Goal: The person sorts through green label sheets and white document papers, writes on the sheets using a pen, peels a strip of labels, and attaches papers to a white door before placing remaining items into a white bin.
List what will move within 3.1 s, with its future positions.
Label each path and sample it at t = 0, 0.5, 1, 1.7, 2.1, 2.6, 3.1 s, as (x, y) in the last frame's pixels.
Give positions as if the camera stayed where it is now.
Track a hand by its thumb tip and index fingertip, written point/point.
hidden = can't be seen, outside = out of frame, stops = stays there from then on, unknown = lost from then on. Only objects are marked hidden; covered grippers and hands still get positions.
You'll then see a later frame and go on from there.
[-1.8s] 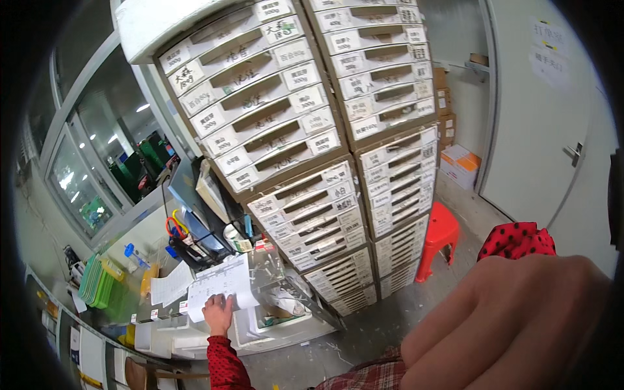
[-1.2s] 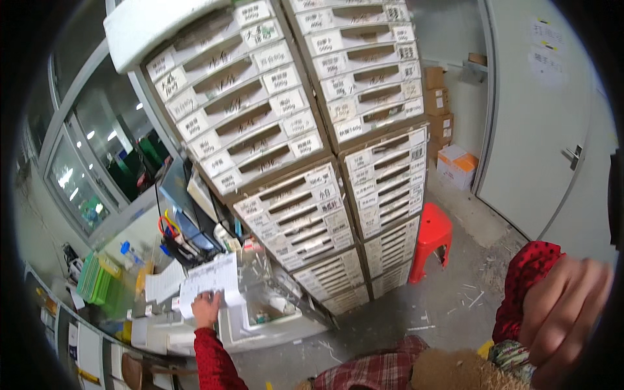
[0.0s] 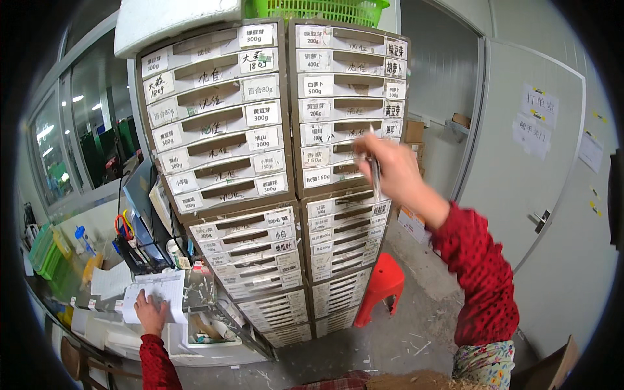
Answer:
pen: (374, 168) (361, 123) (454, 124) (436, 129) (444, 97) (449, 112) (424, 127)
white plastic drawer labeled 200g: (352, 109) (359, 114) (379, 143) stops
green label sheet: hidden hidden (384, 127) (386, 128) (393, 119) (370, 68) (364, 67)
left hand: (164, 304)/(151, 298) (279, 235)/(270, 212) (357, 135)/(355, 106) (356, 163)/(368, 131) (356, 99)/(360, 96) (328, 37)/(319, 39) (323, 39)/(315, 41)
right hand: (362, 162)/(361, 149) (362, 109)/(356, 100) (433, 126)/(428, 102) (426, 150)/(420, 131) (418, 100)/(426, 98) (413, 115)/(418, 98) (408, 150)/(411, 126)

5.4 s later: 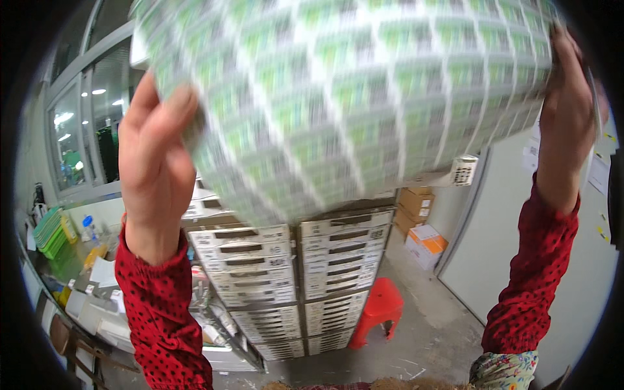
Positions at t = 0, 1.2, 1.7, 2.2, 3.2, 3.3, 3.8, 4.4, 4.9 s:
green label sheet: (351, 97) outside outside stops
green label sheet: hidden hidden hidden (262, 114) (212, 280) (211, 281) (237, 292) (227, 302) (223, 304)
left hand: (168, 108)/(187, 62) outside outside (218, 299)/(197, 249) (171, 315)/(172, 305) (169, 316)/(170, 305) (182, 321)/(182, 309) (183, 325)/(183, 323) (180, 329)/(182, 327)
right hand: (554, 61)/(559, 40) (385, 154)/(382, 140) unknown

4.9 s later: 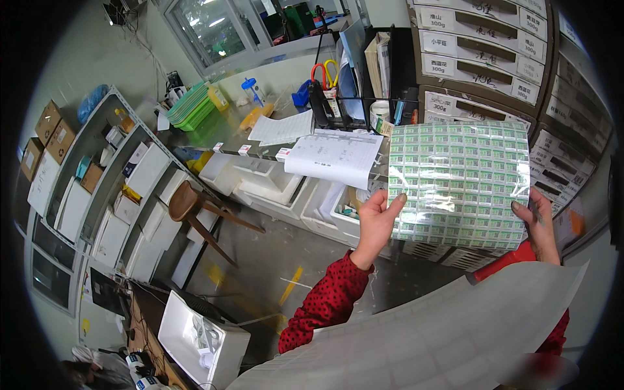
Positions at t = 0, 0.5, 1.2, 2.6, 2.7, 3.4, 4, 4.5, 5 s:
pen: hidden (528, 187) (517, 183) (493, 216) (490, 215) (475, 228) (474, 213) (442, 195) (469, 207)
green label sheet: (458, 183) (449, 169) (436, 173) (408, 227) (405, 231) (437, 251) (434, 261) (418, 252) (439, 261)
left hand: (402, 197)/(403, 195) (379, 186)/(385, 181) (368, 190)/(357, 173) (345, 246)/(337, 225) (343, 251)/(338, 237) (405, 252)/(388, 251) (394, 261)/(377, 260) (414, 254)/(408, 250) (404, 219)/(408, 208)
right hand: (516, 206)/(512, 190) (508, 181)/(505, 171) (494, 177)/(491, 159) (476, 213)/(478, 189) (475, 217)/(476, 193) (457, 227)/(464, 220) (457, 216)/(455, 205) (415, 202)/(406, 184) (445, 233)/(425, 209)

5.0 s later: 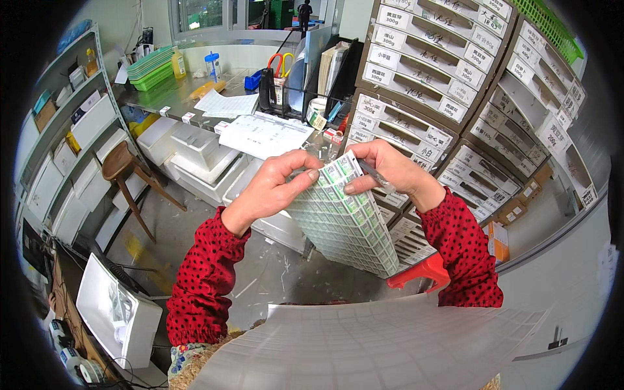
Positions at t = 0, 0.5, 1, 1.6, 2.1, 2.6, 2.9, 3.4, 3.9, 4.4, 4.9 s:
pen: (374, 175) (371, 179) (367, 188) (378, 182) (434, 216) (484, 279) (501, 258) (517, 207) (407, 103) (368, 202) (380, 196)
green label sheet: (343, 219) (345, 234) (346, 236) (337, 226) (318, 215) (294, 181) (290, 188) (286, 198) (332, 253) (336, 246) (333, 228)
strip of green labels: hidden hidden hidden hidden (371, 209) (428, 220) (439, 198) (442, 152) (342, 130) (267, 149) (286, 162)
left hand: (315, 176)/(321, 170) (336, 187)/(336, 191) (330, 174)/(332, 182) (325, 162)/(324, 165) (279, 114)/(281, 118) (241, 111)/(242, 118) (234, 119)/(237, 123) (226, 144)/(230, 145) (326, 231)/(324, 215) (347, 212)/(346, 215) (345, 190)/(352, 194)
right hand: (350, 193)/(335, 172) (351, 193)/(350, 186) (346, 186)/(351, 177) (358, 176)/(361, 165) (390, 236)/(390, 226) (474, 246)/(487, 249) (497, 216)/(504, 219) (509, 155)/(516, 158) (365, 85)/(370, 75) (354, 206)/(356, 190) (359, 195)/(366, 184)

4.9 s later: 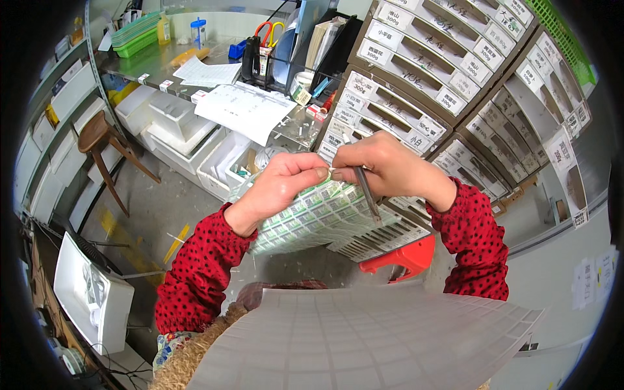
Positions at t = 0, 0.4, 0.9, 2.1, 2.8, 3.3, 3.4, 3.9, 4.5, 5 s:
pen: (364, 185) (395, 154) (378, 175) (399, 201) (590, 232) hidden hidden (566, 138) (533, 138) (413, 127)
white plastic drawer labeled 200g: (560, 158) (560, 158) (560, 158) (560, 158) (560, 158) (560, 158) (560, 158) (560, 158) (539, 125) (520, 82)
green label sheet: (307, 216) (330, 222) (346, 209) (352, 209) (494, 205) hidden hidden (543, 106) hidden hidden
strip of green labels: (259, 138) (276, 153) (302, 175) (294, 219) (369, 190) (390, 168) (395, 170) (372, 172) (278, 134) (228, 35)
left hand: (324, 174)/(332, 179) (315, 160)/(326, 164) (309, 158)/(320, 135) (364, 172)/(363, 170) (383, 85)/(386, 90) (399, 85)/(395, 90) (400, 95)/(396, 98) (369, 103)/(367, 105) (241, 89)/(240, 92) (217, 18)/(211, 17)
right hand: (339, 181)/(348, 170) (356, 154)/(364, 135) (357, 173)/(361, 166) (379, 194)/(380, 179) (578, 186)/(579, 182) unknown

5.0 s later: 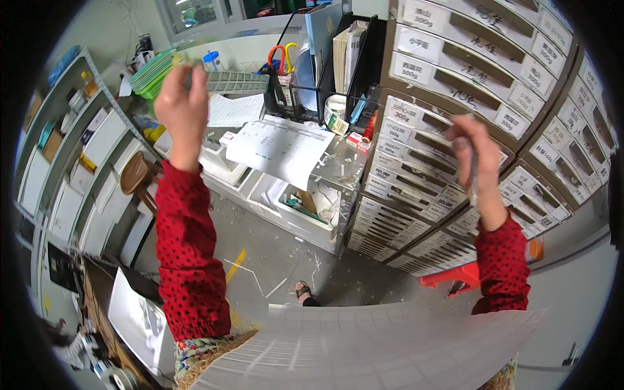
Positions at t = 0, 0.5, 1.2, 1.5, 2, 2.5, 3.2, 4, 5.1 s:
pen: (474, 175) (316, 134) (309, 143) (312, 140) (312, 141) (317, 141) (318, 141) (319, 145) (319, 150)
strip of green labels: (229, 83) (290, 137) (297, 142) (300, 150) stops
left hand: (206, 70)/(199, 70) (305, 185)/(311, 174) (293, 178)/(302, 164) (291, 180)/(304, 168) (290, 181)/(299, 167) (293, 178)/(299, 160) stops
right hand: (460, 133)/(457, 118) (297, 131)/(297, 130) (291, 140)/(291, 141) (292, 137)/(294, 139) (299, 144)/(300, 143) (302, 144)/(306, 145) (303, 144)/(307, 144) (304, 147)/(308, 148) (304, 154)/(307, 154)

